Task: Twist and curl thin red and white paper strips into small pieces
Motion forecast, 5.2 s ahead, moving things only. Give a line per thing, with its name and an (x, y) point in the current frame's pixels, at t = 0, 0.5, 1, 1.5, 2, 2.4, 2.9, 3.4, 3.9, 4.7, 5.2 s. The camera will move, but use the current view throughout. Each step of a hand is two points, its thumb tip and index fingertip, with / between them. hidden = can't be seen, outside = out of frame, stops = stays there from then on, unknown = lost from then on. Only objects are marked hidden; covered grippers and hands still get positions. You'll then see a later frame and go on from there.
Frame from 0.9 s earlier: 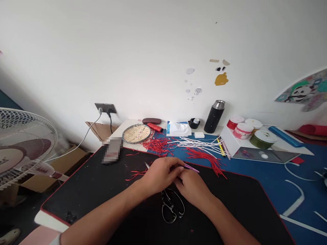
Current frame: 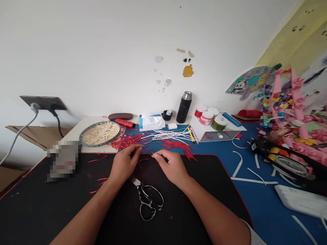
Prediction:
thin red paper strip: hidden hidden hidden (165, 140) (146, 154) (150, 156) (147, 154) (145, 155) (142, 154) (148, 153) (147, 154)
left hand: (142, 148)/(144, 148) (141, 148)/(142, 148) (143, 150)/(146, 150) (144, 151)/(147, 150) (152, 156)/(153, 157) (154, 157)/(153, 164) (148, 150)/(149, 154) (146, 148)/(146, 151) (135, 142)/(136, 145) (150, 152)/(150, 158) (148, 151)/(147, 156)
right hand: (154, 154)/(152, 158) (168, 143)/(167, 145) (166, 151)/(165, 150) (168, 141)/(168, 143) (145, 152)/(146, 153) (148, 149)/(149, 153) (147, 155)/(147, 161) (146, 158)/(147, 164) (147, 158)/(149, 164) (148, 155)/(150, 161) (146, 158)/(149, 163)

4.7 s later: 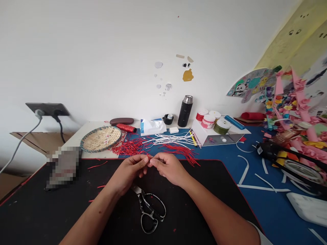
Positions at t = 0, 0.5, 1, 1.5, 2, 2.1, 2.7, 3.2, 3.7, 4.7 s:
thin white paper strip: hidden hidden hidden hidden hidden hidden (165, 133) (150, 152) (137, 160) (133, 156)
left hand: (151, 157)/(151, 163) (149, 156)/(148, 161) (144, 151)/(143, 156) (147, 152)/(145, 158) (149, 152)/(149, 159) (150, 153)/(150, 160) (153, 156)/(153, 164) (151, 157)/(154, 167) (141, 150)/(144, 153) (134, 146)/(137, 150)
right hand: (149, 160)/(151, 167) (147, 163)/(150, 169) (164, 150)/(164, 154) (167, 145)/(167, 148) (162, 141)/(162, 142) (161, 141)/(161, 142) (169, 133)/(167, 135) (151, 153)/(148, 154) (135, 182)/(131, 183) (137, 167)/(137, 175)

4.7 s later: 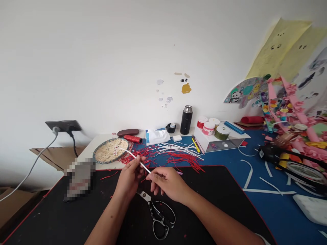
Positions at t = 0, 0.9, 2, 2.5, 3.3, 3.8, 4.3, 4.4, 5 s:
thin white paper strip: (143, 165) (150, 167) (150, 166) (153, 170) (147, 161) (150, 161) (150, 159) (150, 159) (147, 161)
left hand: (143, 156)/(146, 159) (151, 159)/(154, 162) (150, 159)/(150, 159) (150, 158)/(150, 162) (154, 163)/(153, 166) (154, 163)/(154, 166) (154, 164)/(155, 164) (153, 164)/(154, 162) (150, 163)/(150, 162)
right hand: (147, 175)/(147, 182) (149, 166)/(150, 173) (151, 168)/(154, 174) (149, 168)/(151, 175) (151, 167)/(155, 171) (151, 166)/(155, 170) (151, 167)/(155, 174) (151, 168)/(155, 175) (153, 167)/(155, 174)

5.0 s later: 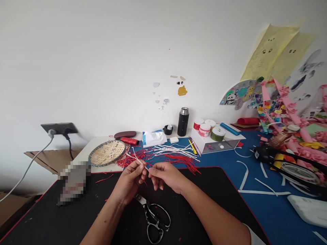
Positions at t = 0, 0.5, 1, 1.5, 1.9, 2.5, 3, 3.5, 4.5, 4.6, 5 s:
thin white paper strip: (143, 163) (143, 163) (140, 163) (142, 164) (143, 166) (148, 168) (147, 168) (147, 165) (147, 168) stops
left hand: (145, 165)/(145, 164) (144, 163)/(146, 161) (144, 163)/(144, 163) (139, 160)/(141, 159) (139, 159)/(141, 159) (149, 164)/(149, 166) (146, 163)/(145, 166) (148, 167)/(149, 164) (151, 168)/(150, 168) (150, 168)/(150, 167) (149, 166)/(148, 169)

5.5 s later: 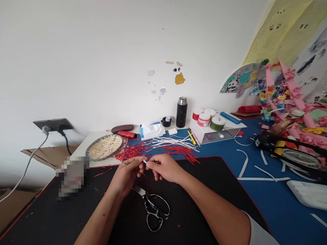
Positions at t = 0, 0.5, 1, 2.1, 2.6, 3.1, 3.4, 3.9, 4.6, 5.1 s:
right hand: (145, 163)/(147, 170) (146, 165)/(148, 171) (146, 165)/(148, 171) (147, 169)/(147, 170) (148, 166)/(150, 171) (148, 165)/(152, 174) (148, 165)/(153, 175) (147, 166)/(150, 174) stops

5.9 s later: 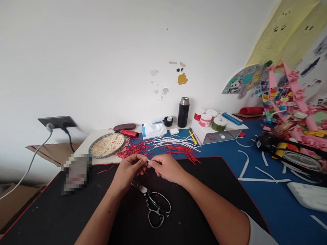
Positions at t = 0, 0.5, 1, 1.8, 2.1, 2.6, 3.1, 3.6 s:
thin white paper strip: (148, 161) (146, 160) (144, 159) (142, 154) (141, 154) (137, 152) stops
left hand: (150, 157)/(148, 164) (146, 156)/(141, 162) (143, 153)/(135, 163) (147, 157)/(146, 160) (145, 156)/(144, 158) (145, 157)/(145, 157) (142, 156)/(142, 154) (143, 157)/(143, 159)

